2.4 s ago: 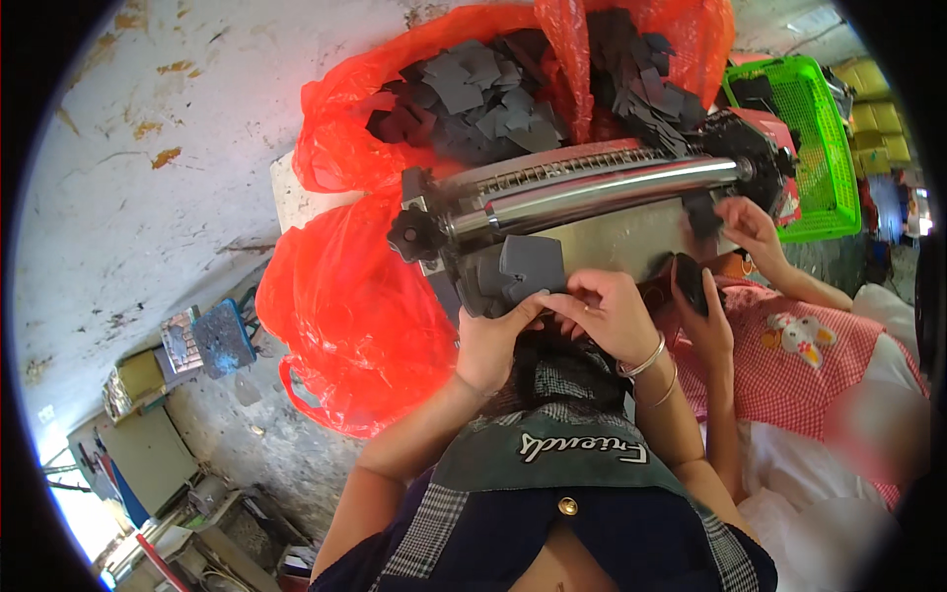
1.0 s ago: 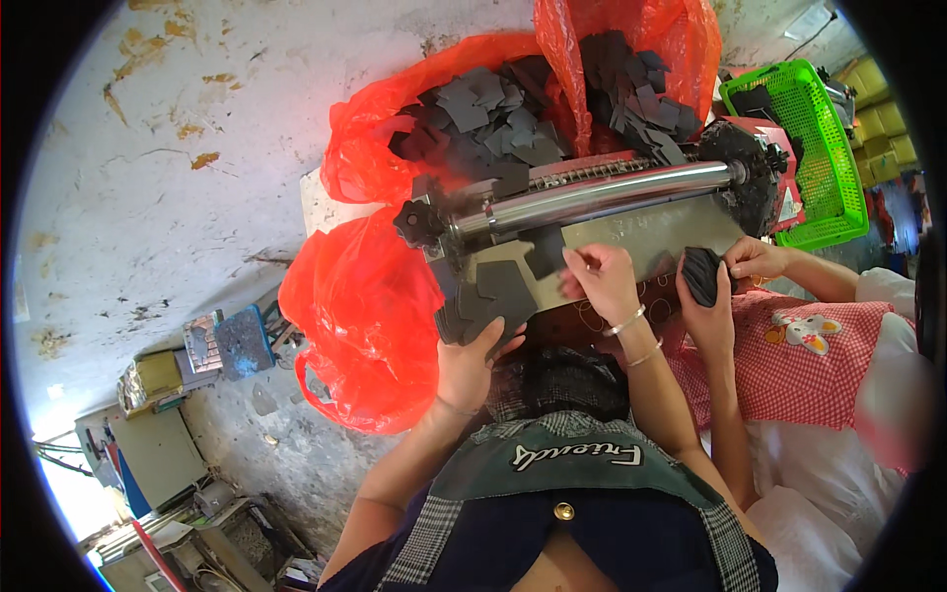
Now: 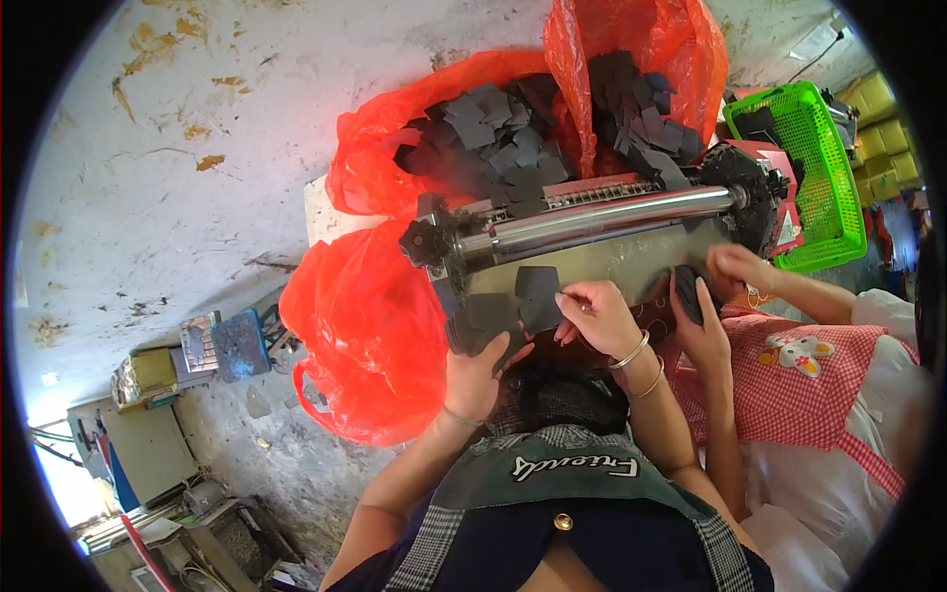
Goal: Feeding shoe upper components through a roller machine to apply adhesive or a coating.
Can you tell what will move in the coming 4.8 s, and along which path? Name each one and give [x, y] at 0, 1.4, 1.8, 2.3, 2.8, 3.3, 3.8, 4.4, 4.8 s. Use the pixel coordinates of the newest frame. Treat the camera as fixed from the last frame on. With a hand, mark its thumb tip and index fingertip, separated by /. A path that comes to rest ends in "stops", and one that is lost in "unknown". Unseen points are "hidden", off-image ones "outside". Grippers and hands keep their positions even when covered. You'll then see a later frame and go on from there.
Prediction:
stack of dark gray shoe pieces: [485, 326] [485, 323] [488, 325] [496, 329] [503, 328] [510, 328] [501, 329] [493, 325] hidden
dark gray shoe piece: hidden hidden hidden hidden hidden hidden hidden [528, 306] [530, 189]
left hand: [505, 336]/[503, 311] [514, 329]/[506, 310] [518, 337]/[511, 316] [524, 340]/[524, 324] [526, 341]/[528, 327] [535, 343]/[535, 336] [526, 336]/[529, 329] [527, 336]/[527, 333] [542, 345]/[545, 354]
right hand: [558, 298]/[554, 308] [557, 284]/[559, 297] [556, 285]/[561, 301] [560, 268]/[564, 288] [532, 321]/[543, 331] [535, 319]/[542, 325] [559, 274]/[560, 288] [542, 307]/[548, 321] [548, 290]/[552, 305]

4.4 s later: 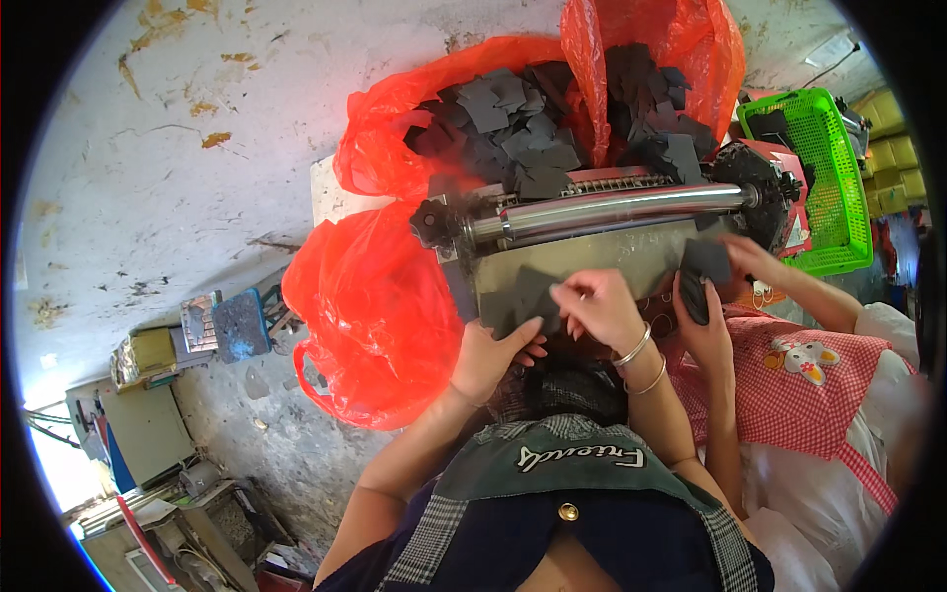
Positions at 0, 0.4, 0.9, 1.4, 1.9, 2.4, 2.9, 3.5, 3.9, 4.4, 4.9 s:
stack of dark gray shoe pieces: hidden hidden hidden [515, 353] [569, 336] [507, 319] [510, 308] [504, 307] [506, 306] [508, 306] [519, 317]
handful of gray shoe pieces: hidden hidden hidden hidden hidden hidden hidden hidden hidden [536, 167] [512, 153]
dark gray shoe piece: [537, 293] [544, 175] hidden hidden hidden hidden hidden hidden hidden hidden hidden
dark gray shoe piece: hidden [552, 271] [544, 171] [544, 171] [544, 171] [544, 171] hidden hidden hidden hidden hidden
dark gray shoe piece: hidden hidden hidden hidden hidden [568, 280] [543, 181] hidden hidden hidden hidden
dark gray shoe piece: hidden hidden hidden hidden hidden hidden hidden hidden [562, 273] [557, 182] hidden
left hand: [535, 323]/[534, 320] [549, 333]/[551, 343] [498, 372]/[491, 353] [522, 369]/[510, 342] [558, 353]/[567, 307] [513, 330]/[511, 310] [514, 331]/[513, 308] [503, 323]/[508, 309] [513, 322]/[516, 308] [511, 320]/[516, 309] [524, 331]/[528, 320]
right hand: [551, 294]/[556, 309] [558, 278]/[560, 293] [535, 342]/[546, 320] [531, 349]/[542, 344] [582, 336]/[581, 320] [578, 300]/[576, 312] [563, 306]/[565, 329] [566, 298]/[565, 311] [565, 294]/[564, 312] [577, 241]/[579, 235] [513, 184]/[530, 164]

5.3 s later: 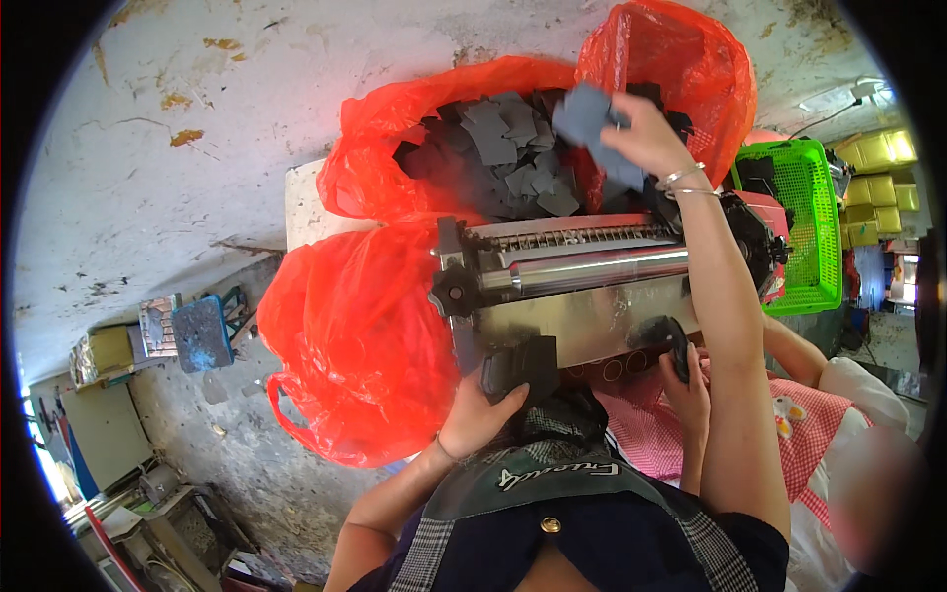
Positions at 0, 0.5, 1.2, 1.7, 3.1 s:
stack of dark gray shoe pieces: [521, 370] [527, 351] [501, 367] [495, 369] [510, 357]
handful of gray shoe pieces: [595, 126] [513, 124] hidden hidden hidden
left hand: [524, 389]/[520, 366] [532, 370]/[533, 350] [521, 374]/[523, 362] [515, 378]/[517, 361] [530, 374]/[520, 350]
right hand: [600, 136]/[601, 125] [578, 203]/[574, 192] [556, 357]/[553, 368] [554, 346]/[555, 359] [586, 306]/[574, 312]

